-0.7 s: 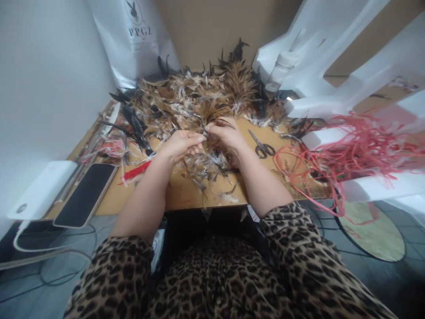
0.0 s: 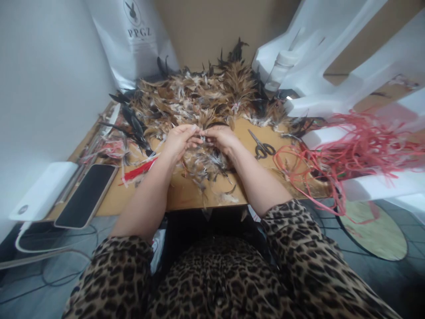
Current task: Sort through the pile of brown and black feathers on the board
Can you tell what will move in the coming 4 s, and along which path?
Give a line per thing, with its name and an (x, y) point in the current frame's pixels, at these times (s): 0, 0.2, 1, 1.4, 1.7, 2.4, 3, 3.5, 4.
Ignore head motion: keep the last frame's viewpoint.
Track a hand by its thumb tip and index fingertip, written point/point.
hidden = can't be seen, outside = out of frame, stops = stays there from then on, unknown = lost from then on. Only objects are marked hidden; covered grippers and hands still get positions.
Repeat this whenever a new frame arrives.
small bunch of brown and black feathers: (205, 129) (204, 130) (201, 138) (201, 139) (201, 139) (200, 138) (200, 139) stops
left hand: (199, 126)/(200, 131) (201, 129)/(200, 135) (201, 140)/(198, 137) (202, 141)/(202, 140) (203, 142)/(201, 141) (201, 138)/(198, 139) (200, 142)/(198, 138) (204, 142)/(199, 138) (198, 142)/(201, 140)
right hand: (201, 133)/(206, 135) (201, 134)/(204, 136) (200, 139)/(203, 142) (198, 137)/(203, 140) (198, 134)/(202, 137) (204, 137)/(202, 137) (200, 138)/(200, 141) (203, 138)/(200, 139) (206, 144)/(203, 146)

